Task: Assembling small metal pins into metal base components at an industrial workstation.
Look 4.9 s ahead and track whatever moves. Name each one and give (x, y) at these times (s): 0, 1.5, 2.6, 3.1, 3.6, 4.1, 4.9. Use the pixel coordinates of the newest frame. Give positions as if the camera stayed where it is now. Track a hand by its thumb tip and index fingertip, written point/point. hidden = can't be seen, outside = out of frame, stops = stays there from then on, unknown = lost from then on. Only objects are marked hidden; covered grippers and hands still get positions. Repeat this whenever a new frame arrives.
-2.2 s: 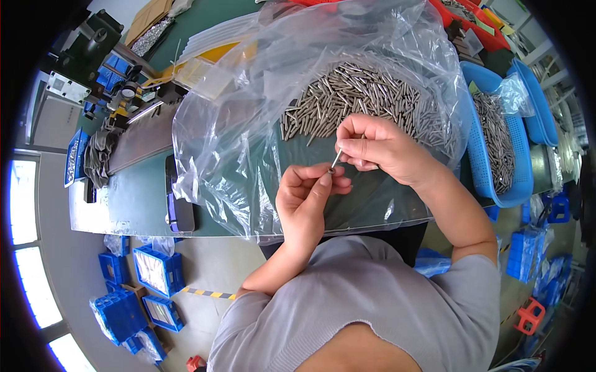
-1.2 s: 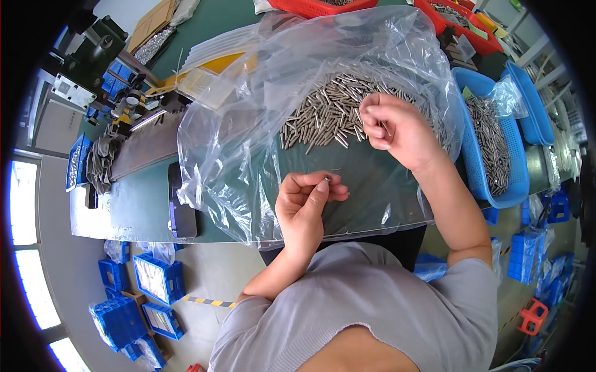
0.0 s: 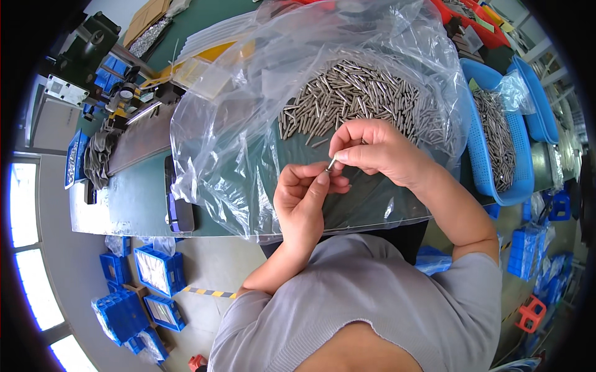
small metal pin: (319, 143) (319, 143) (319, 143) (324, 151) (329, 158) (323, 164) hidden
right hand: (342, 156)/(338, 155) (342, 146)/(338, 148) (337, 148)/(335, 150) (324, 154)/(322, 139) (340, 145)/(333, 147) (328, 165)/(325, 162) (509, 110)/(508, 102)

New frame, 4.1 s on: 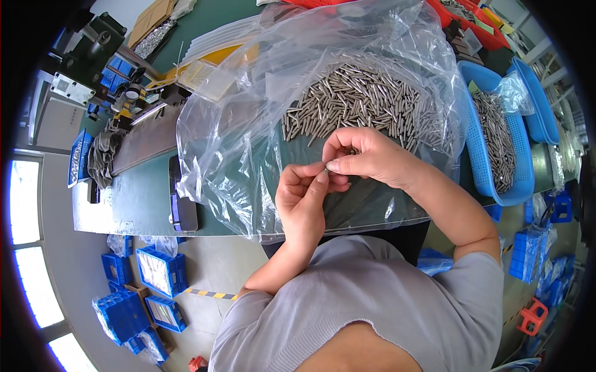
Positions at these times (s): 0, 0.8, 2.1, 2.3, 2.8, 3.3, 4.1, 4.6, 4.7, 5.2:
small metal pin: hidden hidden (339, 149) (341, 150) (334, 164) (329, 166) hidden hidden hidden hidden
small metal pin: hidden hidden hidden hidden hidden hidden hidden (334, 153) (335, 154) (328, 169)
left hand: (320, 174)/(320, 168) (320, 173)/(318, 170) (322, 176)/(321, 171) (321, 176)/(320, 171) (322, 177)/(322, 170) (321, 176)/(322, 170) (310, 177)/(309, 172) (313, 178)/(311, 172) (315, 178)/(314, 171) (320, 177)/(321, 170)
right hand: (332, 167)/(329, 164) (510, 113)/(508, 105) (352, 150)/(349, 140) (354, 149)/(350, 140) (350, 160)/(348, 154) (336, 164)/(334, 161) (343, 157)/(342, 148) (339, 150)/(342, 145) (341, 145)/(341, 144) (335, 163)/(337, 162)

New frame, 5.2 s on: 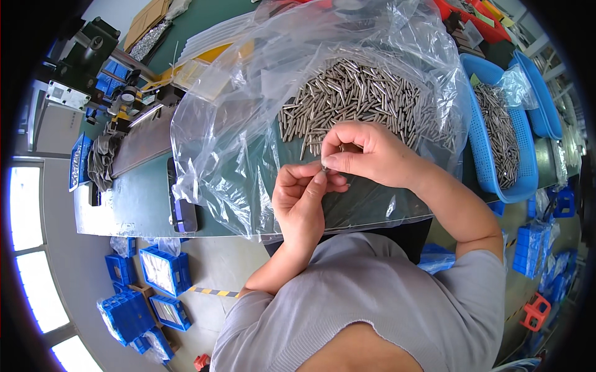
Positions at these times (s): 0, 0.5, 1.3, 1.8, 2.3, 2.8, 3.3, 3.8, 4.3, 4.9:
small metal pin: hidden hidden (328, 149) (328, 164) (334, 149) hidden hidden hidden hidden hidden
small metal pin: hidden hidden hidden hidden hidden hidden (330, 161) (323, 170) (334, 146) hidden
handful of metal pins: (350, 148) (354, 143) (359, 135) (356, 143) (358, 140) (360, 138) (362, 136) (351, 146) hidden hidden
right hand: (332, 160)/(334, 159) (335, 152)/(336, 153) (338, 145)/(335, 140) (334, 160)/(332, 157) (339, 136)/(337, 135) (331, 148)/(331, 142) (337, 148)/(345, 148) (328, 169)/(333, 164) (339, 133)/(339, 134) (333, 152)/(334, 146)

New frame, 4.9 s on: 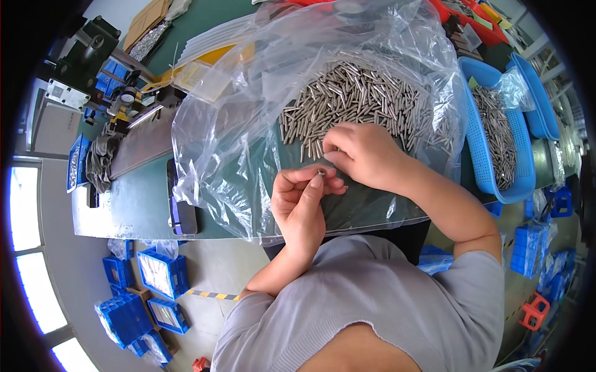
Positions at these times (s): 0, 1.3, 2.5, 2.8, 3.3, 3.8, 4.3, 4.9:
small metal pin: hidden hidden (334, 158) (332, 165) (327, 172) hidden hidden hidden
handful of metal pins: hidden (355, 150) (369, 139) (364, 146) (357, 154) (377, 130) hidden hidden
right hand: (333, 154)/(335, 149) (332, 168)/(330, 165) (348, 150)/(351, 149) (345, 156)/(350, 153) (337, 168)/(338, 164) (362, 112)/(359, 123) (348, 156)/(351, 145) (336, 157)/(334, 156)

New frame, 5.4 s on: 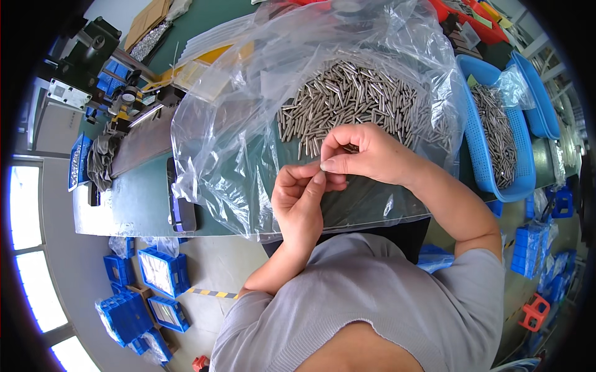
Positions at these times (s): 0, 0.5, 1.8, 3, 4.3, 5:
right hand: (330, 165)/(330, 163) (337, 149)/(338, 145) (324, 158)/(321, 159) (331, 151)/(332, 144) (324, 162)/(319, 160) (500, 108)/(503, 105)

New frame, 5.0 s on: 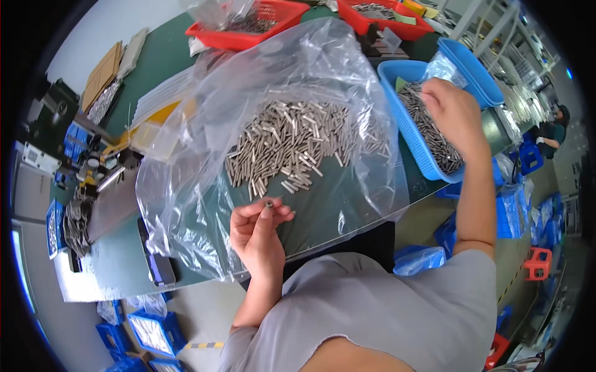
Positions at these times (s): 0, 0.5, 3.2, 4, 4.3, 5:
small metal pin: hidden hidden hidden (275, 199) (293, 149) hidden
right hand: (427, 97)/(429, 94) (314, 190)/(305, 181) (281, 179)/(281, 174) (280, 194)/(282, 193) (291, 135)/(284, 141) (290, 174)/(291, 170)

